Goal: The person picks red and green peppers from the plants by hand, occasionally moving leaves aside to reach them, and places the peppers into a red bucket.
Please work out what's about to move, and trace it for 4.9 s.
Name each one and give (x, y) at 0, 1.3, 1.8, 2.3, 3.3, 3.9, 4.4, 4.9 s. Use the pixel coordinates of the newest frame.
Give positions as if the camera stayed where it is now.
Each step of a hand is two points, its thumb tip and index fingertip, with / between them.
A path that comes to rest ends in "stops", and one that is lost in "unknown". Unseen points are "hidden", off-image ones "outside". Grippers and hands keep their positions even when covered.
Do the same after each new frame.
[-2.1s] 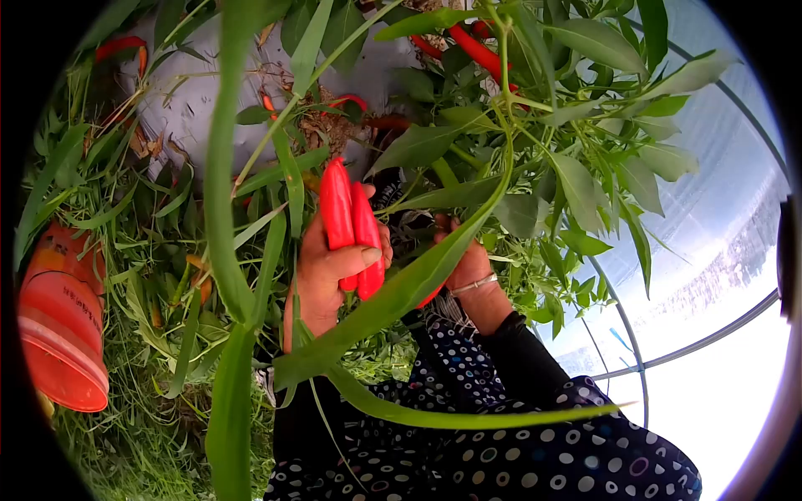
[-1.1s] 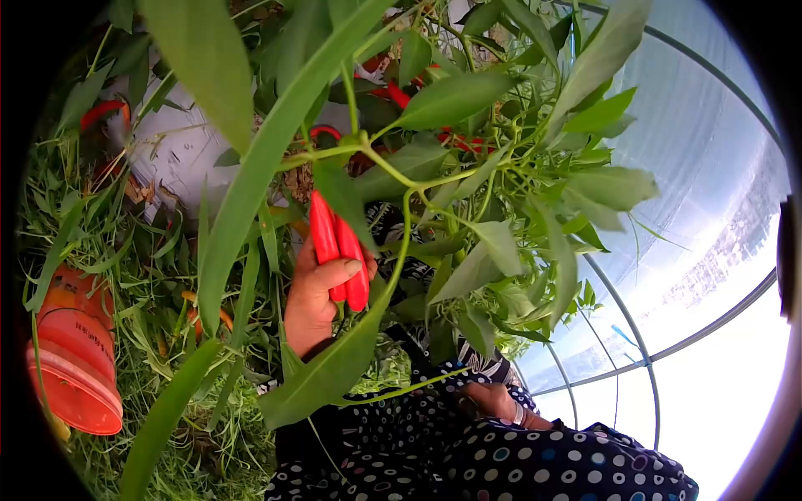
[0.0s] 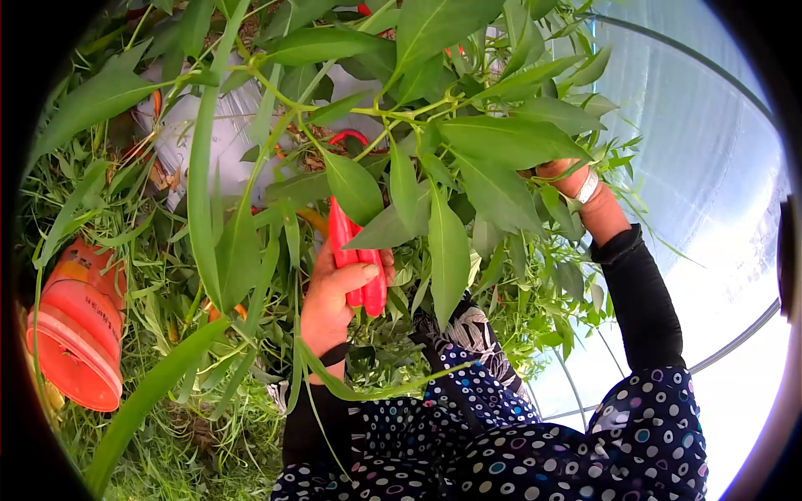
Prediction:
bunch of red peppers: (357, 259) (301, 248) (290, 253) (288, 254) (286, 254) (327, 331) (185, 484) hidden
bunch of red peppers: hidden (418, 162) (469, 197) (385, 334) (437, 253) (383, 336) outside hidden
leafy pepper plant: (501, 163) (489, 95) (466, 84) (321, 161) (346, 138) (127, 282) stops
left hand: (369, 269)/(369, 230) (291, 237)/(289, 218) (279, 247)/(280, 226) (277, 247)/(280, 231) (279, 247)/(278, 227) (327, 337)/(346, 249) outside/(135, 455) (96, 447)/(90, 408)
right hand: (521, 157)/(512, 134) (469, 107)/(459, 104) (544, 113)/(512, 119) (420, 270)/(425, 259) (486, 147)/(452, 166) (386, 254)/(385, 223) unknown

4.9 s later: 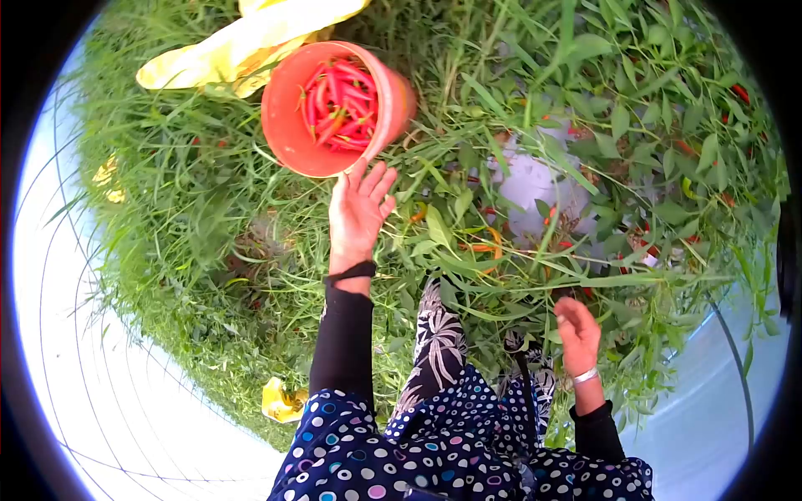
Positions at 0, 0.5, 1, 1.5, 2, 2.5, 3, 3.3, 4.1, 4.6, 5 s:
bunch of red and orange peppers: hidden hidden hidden (568, 340) (594, 252) (609, 267) (621, 279) (641, 298) (641, 342) (578, 318) (571, 349)
leafy pepper plant: (639, 269) (639, 269) (639, 269) (639, 269) (639, 269) (637, 324) (641, 319) (640, 319) (638, 322) (637, 344) (605, 350)
left hand: (338, 174)/(367, 160) (552, 274)/(546, 253) (540, 258)/(541, 253) (556, 260)/(555, 260) (565, 276)/(566, 271) (567, 275)/(566, 273) (562, 277)/(562, 267) (572, 316)/(577, 300) (573, 328)/(583, 309) (581, 327)/(580, 325) (566, 354)/(571, 354)
right hand: (561, 317)/(561, 302) (606, 273)/(606, 270) (576, 294)/(577, 281) (563, 330)/(569, 327) (587, 262)/(591, 258) (589, 303)/(592, 300) (612, 300)/(618, 291) (629, 307)/(629, 308) (632, 355)/(628, 339) (628, 385)/(624, 376) (617, 345)/(617, 337)

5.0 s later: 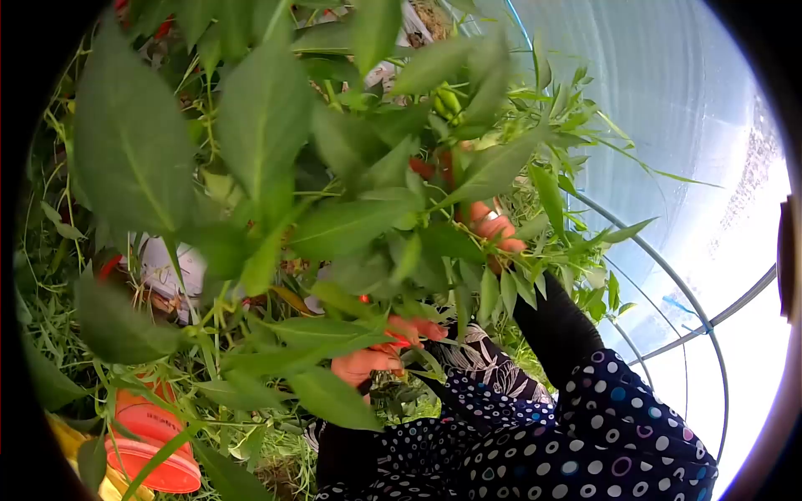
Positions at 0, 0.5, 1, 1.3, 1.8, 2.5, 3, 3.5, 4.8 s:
leafy pepper plant: (451, 213) (434, 240) (445, 185) (445, 185) (445, 185) (479, 205) (480, 204) (472, 193) (463, 181)
left hand: (390, 366)/(402, 339) (380, 314)/(385, 292) (389, 298)/(389, 281) (386, 311)/(384, 294) (387, 261)/(385, 249) (387, 276)/(384, 262) (388, 270)/(384, 257) (383, 284)/(379, 269) (365, 284)/(362, 269)
right hand: (458, 175)/(446, 168) (407, 281)/(399, 266) (394, 170)/(399, 154) (365, 209)/(369, 189) (412, 172)/(420, 148) (525, 199)/(524, 195) (527, 189)/(518, 186) (517, 176)/(511, 170) (477, 204)/(474, 195)

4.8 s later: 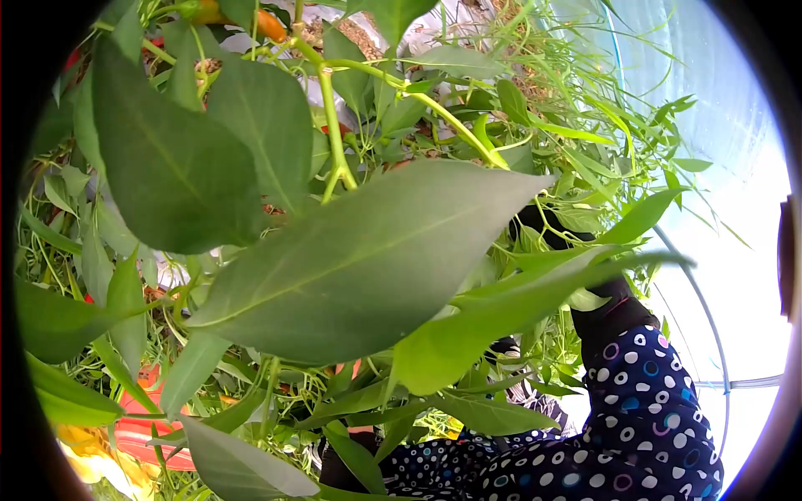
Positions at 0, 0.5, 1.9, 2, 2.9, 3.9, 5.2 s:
bunch of red and orange peppers: hidden (342, 321) (207, 409) (208, 410) (207, 425) stops
bunch of long red peppers: hidden hidden hidden hidden (207, 217) (253, 192) (342, 242)
leafy pepper plant: (526, 200) (531, 205) (203, 370) (203, 370) (203, 370) (203, 370) (278, 233)
left hand: (383, 328)/(382, 300) (379, 320)/(378, 291) (239, 433)/(231, 380) (245, 433)/(231, 381) (219, 431)/(213, 390) (223, 424)/(222, 386) (222, 425)/(219, 390)
right hand: (533, 219)/(532, 205) (546, 228)/(542, 206) (227, 404)/(209, 380) (224, 414)/(214, 380) (162, 191)/(177, 172) (147, 130)/(154, 100) (276, 208)/(290, 187)

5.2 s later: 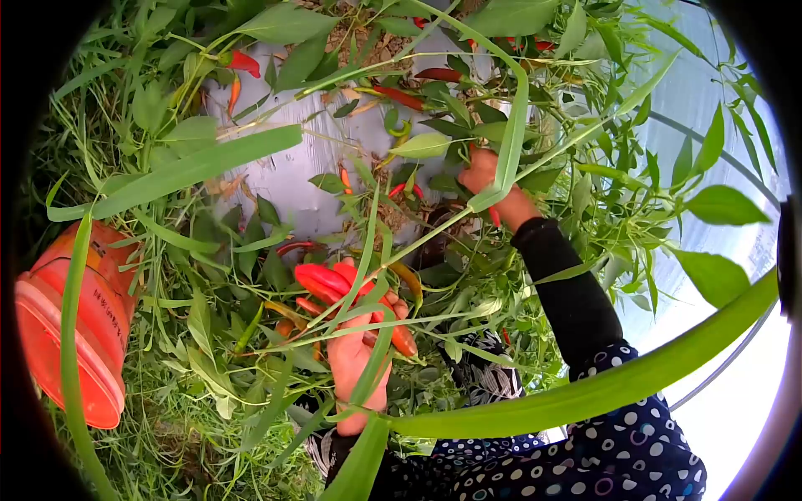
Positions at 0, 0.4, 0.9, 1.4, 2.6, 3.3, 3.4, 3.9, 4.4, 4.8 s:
bunch of red and orange peppers: (352, 298) (348, 293) (349, 298) (346, 300) outside hidden hidden hidden hidden hidden
bunch of long red peppers: (493, 213) (472, 209) (441, 204) (464, 173) (599, 305) (624, 309) (632, 317) (629, 307) (617, 295) (625, 295)
dark red pepper: (439, 75) (439, 75) (439, 75) (439, 75) (439, 75) (439, 75) (439, 75) (528, 215) (579, 351) (592, 418)
leafy pepper plant: (558, 175) (547, 170) (549, 181) (553, 175) (566, 230) (623, 250) (636, 249) (639, 244) (606, 222) (615, 236)
left hand: (362, 306)/(359, 269) (361, 300)/(356, 268) (361, 306)/(364, 279) (357, 302)/(370, 282) outside outside (472, 444)/(472, 430) (596, 252)/(589, 231) (539, 210)/(525, 207) (603, 311)/(585, 301)
right hand: (462, 171)/(472, 167) (492, 162)/(495, 157) (469, 212)/(459, 192) (479, 132)/(478, 129) (625, 260)/(601, 251) (649, 271)/(629, 255) (658, 276)/(636, 261) (647, 268)/(625, 261) (630, 264)/(600, 249) (638, 250)/(623, 250)

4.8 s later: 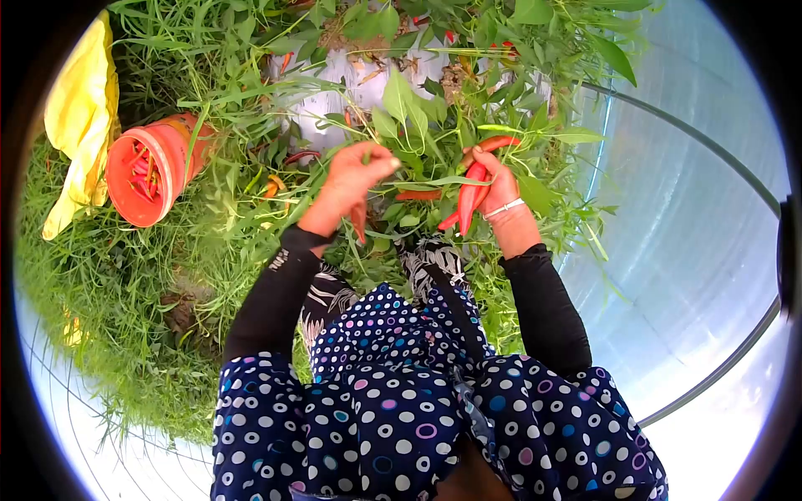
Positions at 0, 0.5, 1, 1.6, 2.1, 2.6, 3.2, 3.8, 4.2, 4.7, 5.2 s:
bunch of long red peppers: (472, 190) (453, 193) (445, 206) (454, 205) (448, 318) (369, 400) (309, 374) (103, 255) hidden hidden hidden
dark red pepper: (358, 222) hidden hidden (327, 305) (275, 428) (293, 438) (306, 432) hidden hidden hidden hidden
dark red pepper: (419, 194) hidden hidden (362, 274) (305, 367) (333, 358) (350, 363) hidden hidden hidden hidden
leafy pepper plant: (470, 144) (446, 149) (426, 149) (447, 132) stops
left hand: (395, 163)/(391, 159) (431, 198)/(418, 186) (419, 208)/(409, 209) (349, 255)/(358, 256) (319, 402)/(322, 333) (310, 376)/(322, 358) (270, 355)/(298, 327) (80, 303)/(108, 283) (168, 274)/(182, 258) (187, 291)/(195, 263) (268, 368)/(263, 347)
right hand: (478, 151)/(468, 151) (462, 149)/(454, 152) (441, 166)/(437, 164) (461, 166)/(458, 165) (438, 296)/(425, 276) (318, 381)/(337, 365) (246, 340)/(271, 293) (475, 294)/(481, 262) (633, 333)/(648, 308) unknown

